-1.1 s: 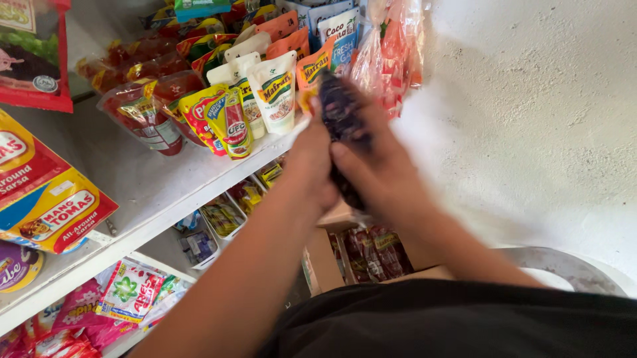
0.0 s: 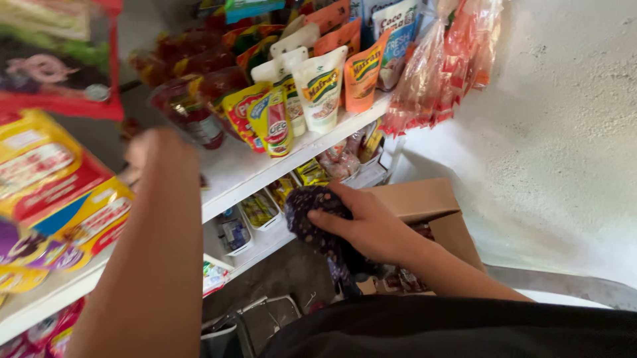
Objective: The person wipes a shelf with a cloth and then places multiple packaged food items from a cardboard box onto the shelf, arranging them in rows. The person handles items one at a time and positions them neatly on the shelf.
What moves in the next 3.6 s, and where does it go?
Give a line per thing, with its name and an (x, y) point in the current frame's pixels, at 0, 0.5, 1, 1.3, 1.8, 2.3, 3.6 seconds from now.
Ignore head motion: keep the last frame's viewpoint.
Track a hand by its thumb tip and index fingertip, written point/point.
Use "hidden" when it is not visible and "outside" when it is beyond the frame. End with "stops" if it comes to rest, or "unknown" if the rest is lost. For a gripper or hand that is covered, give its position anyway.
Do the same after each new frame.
dark floral cloth: (323, 227) (330, 211) (353, 213) (401, 259) (511, 334) (520, 315) (459, 194)
left hand: (101, 123)/(120, 124) (111, 100)/(116, 108) (106, 114)/(89, 129) (292, 180)/(274, 172) (407, 244)/(408, 224) (416, 253)/(403, 245) (446, 185)/(458, 182)
right hand: (313, 216)/(316, 200) (323, 200)/(326, 192) (362, 199)/(347, 182) (418, 241)/(404, 231) (526, 305)/(483, 290) (538, 291)/(489, 273) (498, 213)/(489, 179)

